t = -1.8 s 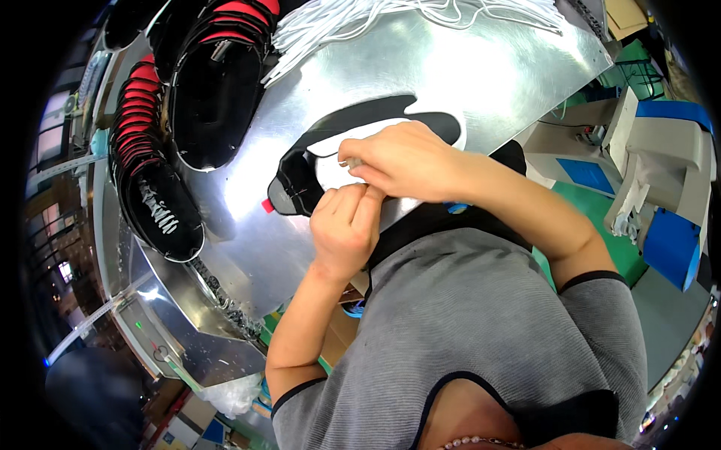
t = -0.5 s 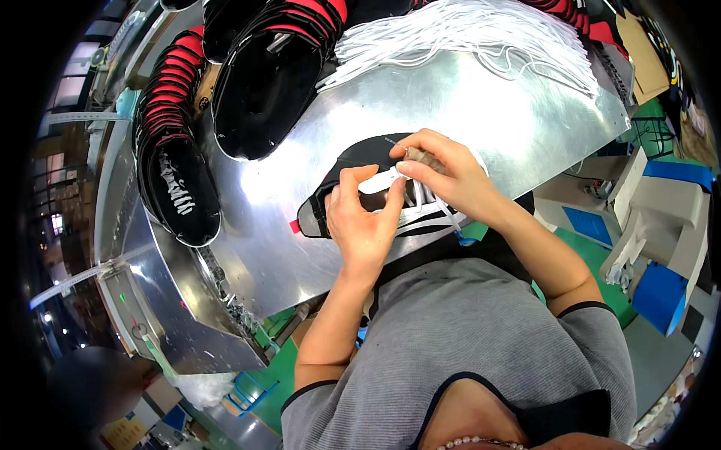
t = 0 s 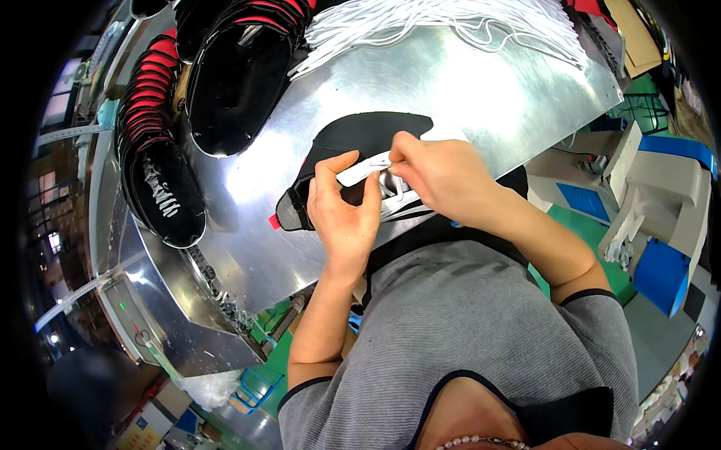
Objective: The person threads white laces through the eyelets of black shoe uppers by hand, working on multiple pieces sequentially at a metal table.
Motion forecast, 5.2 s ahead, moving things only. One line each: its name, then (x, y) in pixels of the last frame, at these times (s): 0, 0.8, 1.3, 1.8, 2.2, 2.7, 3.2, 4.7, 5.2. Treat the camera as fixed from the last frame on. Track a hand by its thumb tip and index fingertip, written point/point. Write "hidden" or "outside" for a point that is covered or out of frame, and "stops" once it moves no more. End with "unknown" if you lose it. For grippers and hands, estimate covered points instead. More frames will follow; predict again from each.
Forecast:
black and white shoe upper: (360, 163) (373, 145) (381, 133) (372, 133) (374, 121) (372, 133) (371, 132) (377, 157) (368, 160)
wooden-handled lacing awl: (391, 166) (435, 168) (461, 171) (441, 153) (437, 187) (446, 124) (450, 164) hidden (406, 129)
white shoelace: (393, 186) (397, 147) (417, 150) (410, 157) (403, 139) (408, 134) (403, 130) (413, 166) (404, 169)
left hand: (377, 178)/(359, 161) (362, 182)/(339, 145) (398, 169)/(395, 156) (386, 160)/(381, 145) (392, 151)/(387, 138) (399, 162)/(387, 147) (402, 157)/(385, 147) (397, 193)/(400, 183) (387, 154)/(355, 133)
right hand: (397, 173)/(404, 160) (427, 174)/(433, 161) (437, 187)/(444, 187) (421, 169)/(418, 167) (414, 207)/(416, 203) (423, 128)/(422, 122) (436, 166)/(444, 156) (512, 40)/(491, 39) (391, 137)/(389, 132)

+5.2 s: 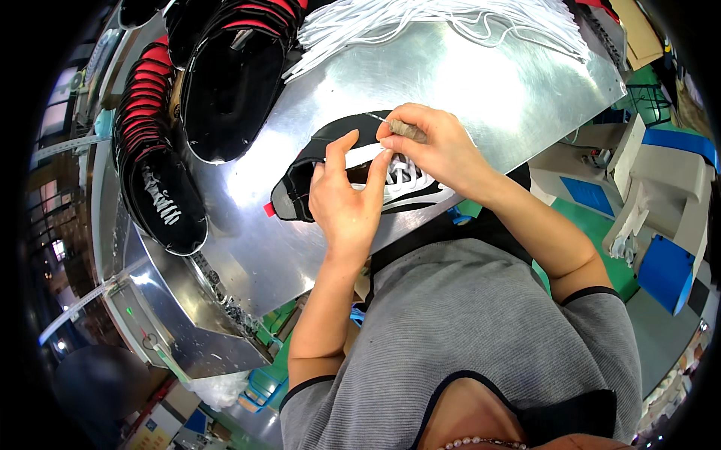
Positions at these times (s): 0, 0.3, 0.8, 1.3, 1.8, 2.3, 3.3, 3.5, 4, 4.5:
black and white shoe upper: (366, 163) (371, 159) (378, 162) (388, 158) (384, 153) (381, 151) (371, 159) (371, 157) (381, 162) (391, 185)
wooden-handled lacing awl: (404, 130) (436, 153) (436, 138) (435, 125) (405, 170) (442, 214) (423, 184) (421, 189) (396, 172) (435, 122)
white shoelace: (403, 171) (404, 168) (399, 186) (411, 163) (400, 177) (395, 163) (393, 147) (392, 147) (396, 145) (424, 176)
left hand: (386, 157)/(352, 136) (384, 161)/(356, 138) (383, 170)/(364, 140) (392, 174)/(363, 131) (391, 167)/(374, 135) (367, 157)/(352, 132) (388, 185)/(371, 172) (388, 183)/(370, 171) (391, 190)/(388, 174) (402, 219)/(394, 205)
right hand: (389, 139)/(387, 133) (416, 153)/(423, 150) (396, 157)/(396, 145) (423, 130)/(421, 118) (406, 166)/(390, 156) (421, 211)/(415, 200) (407, 192)/(415, 173) (410, 195)/(420, 181) (397, 182)/(405, 173) (431, 130)/(433, 117)

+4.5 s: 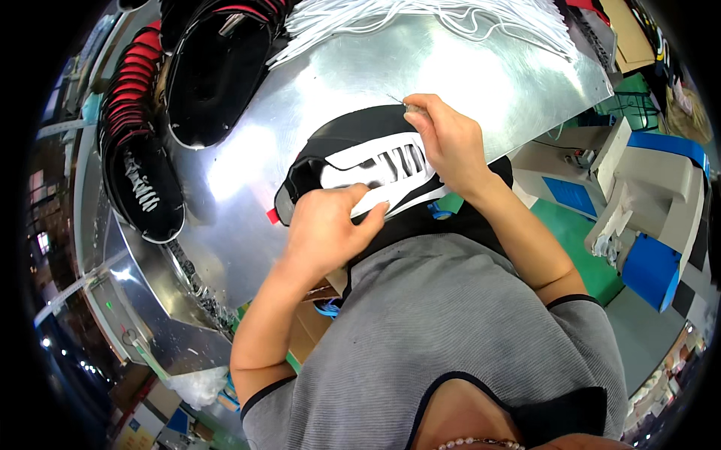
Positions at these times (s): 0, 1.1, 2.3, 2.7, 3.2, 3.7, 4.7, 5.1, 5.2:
black and white shoe upper: (363, 163) (215, 186) (145, 190) stops
black and white shoe upper: (216, 81) (216, 81) (145, 205) (305, 162) (313, 189) (320, 138) (325, 178) (325, 155) (323, 153)
wooden-handled lacing awl: (413, 109) hidden hidden hidden (372, 142) (409, 132) (387, 140) (439, 79) (430, 96)
white shoelace: (400, 162) hidden (142, 192) stops
white shoelace: hidden hidden hidden outside (397, 204) (377, 151) (407, 177) (386, 177) (385, 178)
left hand: (377, 207)/(370, 193) (264, 182)/(237, 158) (182, 226)/(158, 229) (386, 187)/(370, 159) (306, 159)/(312, 164) (340, 124)/(365, 126) (382, 160)/(380, 136) (350, 158)/(354, 142) (348, 151)/(346, 138)
right hand: (409, 117)/(411, 104) (273, 163)/(272, 150) (336, 39)/(336, 33) outside (351, 144)/(350, 145) (383, 136)/(378, 139) (390, 147)/(393, 129) (419, 118)/(421, 89) (397, 122)/(403, 90)

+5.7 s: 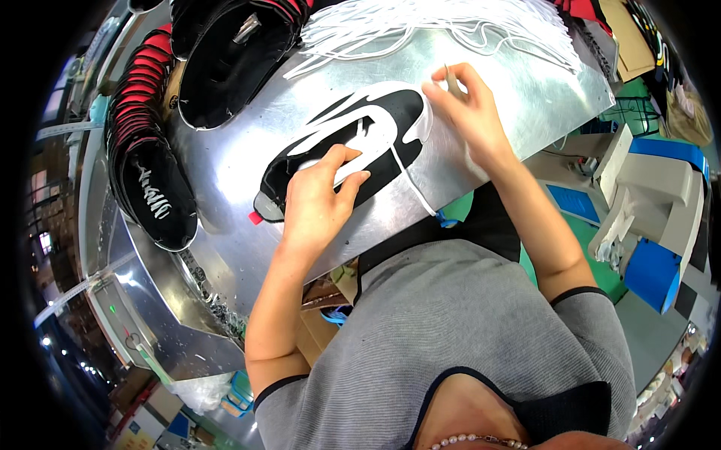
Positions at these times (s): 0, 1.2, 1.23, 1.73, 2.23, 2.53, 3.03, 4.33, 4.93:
black and white shoe upper: (344, 146) (359, 149) (360, 149) (365, 143) (366, 141) (347, 155) (347, 156) (378, 143) (371, 159)
wooden-handled lacing awl: (453, 83) (414, 91) (414, 89) (427, 157) (489, 120) (526, 100) (456, 125) (474, 118) (449, 130)
white shoelace: (410, 182) (394, 143) (393, 143) (401, 141) (401, 112) (418, 183) (401, 197) (430, 172) (437, 175)
left hand: (366, 175)/(353, 156) (393, 149)/(374, 152) (393, 148)/(374, 155) (392, 136)/(369, 152) (389, 155)/(393, 144) (374, 199)/(386, 179) (394, 176)/(393, 178) (412, 201)/(413, 194) (376, 131)/(373, 164)
right hand: (422, 93)/(425, 86) (380, 96)/(384, 105) (380, 95)/(381, 100) (421, 159)/(425, 158) (403, 149)/(402, 130) (506, 112)/(502, 96) (416, 147)/(439, 113) (455, 121)/(473, 116) (420, 138)/(418, 126)

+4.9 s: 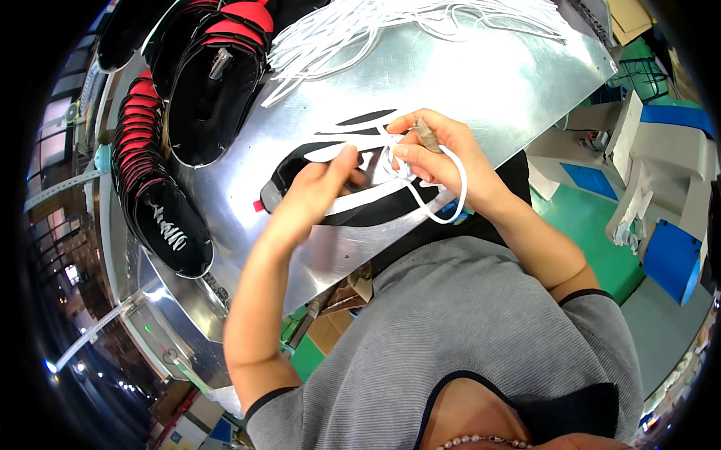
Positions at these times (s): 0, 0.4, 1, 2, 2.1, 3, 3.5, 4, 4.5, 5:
black and white shoe upper: (355, 174) (366, 166) (368, 165) (381, 175) (384, 174) (380, 165) (381, 163) (376, 169) (385, 183) (398, 185)
wooden-handled lacing awl: (426, 135) (416, 140) (422, 147) hidden hidden (428, 197) (424, 189) (409, 187) (415, 200) (444, 211)
white shoelace: (419, 186) (426, 181) (431, 184) (415, 180) (392, 161) (404, 162) (411, 158) (404, 178) (410, 192) (426, 198)
left hand: (353, 149)/(361, 177) (387, 141)/(382, 153) (386, 150)/(377, 153) (388, 190)/(389, 186) (279, 216)/(264, 215) (390, 190)/(372, 185) (391, 190)/(373, 182) (390, 203)/(384, 188) (398, 211)/(399, 196) (406, 221)/(404, 220)
right hand: (395, 150)/(393, 137) (397, 152)/(403, 128) (420, 146)/(424, 145) (399, 122)/(398, 108) (404, 119)/(404, 107) (430, 198)/(428, 189) (423, 193)/(428, 186) (407, 194)/(413, 178) (418, 197)/(419, 192) (454, 220)/(454, 210)

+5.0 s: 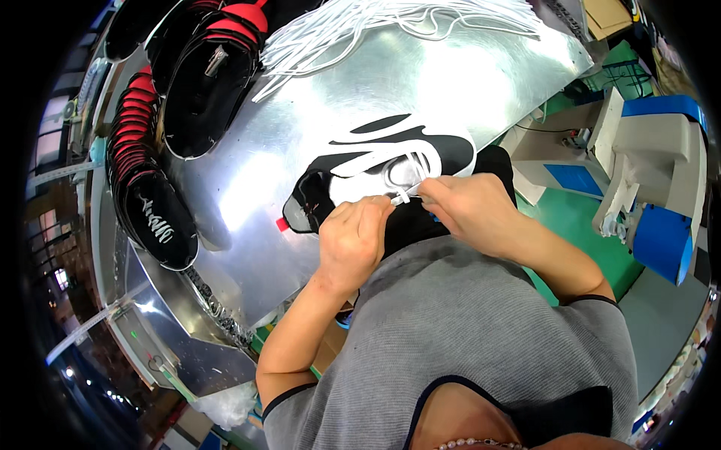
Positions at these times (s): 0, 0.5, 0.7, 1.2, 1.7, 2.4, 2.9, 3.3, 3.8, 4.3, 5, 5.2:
black and white shoe upper: (377, 171) (357, 176) (357, 175) (363, 177) (369, 184) (371, 191) (369, 187) (361, 167) (360, 154) (356, 146) stops
wooden-handled lacing awl: (424, 197) (406, 188) (398, 186) (398, 192) (410, 159) (418, 160) (431, 145) (442, 134) (457, 145) (439, 231) (423, 140) (426, 175)
white shoelace: (406, 186) (401, 206) (398, 209) (404, 209) (404, 190) (411, 195) (393, 194) (385, 164) (392, 153) (401, 177) (382, 134) (378, 134)
left hand: (385, 207)/(383, 204) (372, 223)/(373, 213) (374, 222)/(376, 213) (374, 220)/(377, 213) (381, 201)/(338, 157) (384, 183)/(358, 163) (372, 188)/(360, 161) (357, 167)/(337, 137) (350, 189)/(320, 156) (369, 169)/(364, 152) (380, 166)/(364, 162) (381, 165)/(366, 161)
right hand: (434, 206)/(433, 196) (412, 193)/(399, 187) (400, 193)/(383, 184) (402, 203)/(397, 196) (400, 167)/(395, 157) (408, 169)/(403, 159) (402, 184)/(400, 170) (432, 143)/(431, 130) (425, 153)/(428, 145) (422, 246)/(420, 241) (406, 145)/(409, 128) (414, 177)/(417, 171)

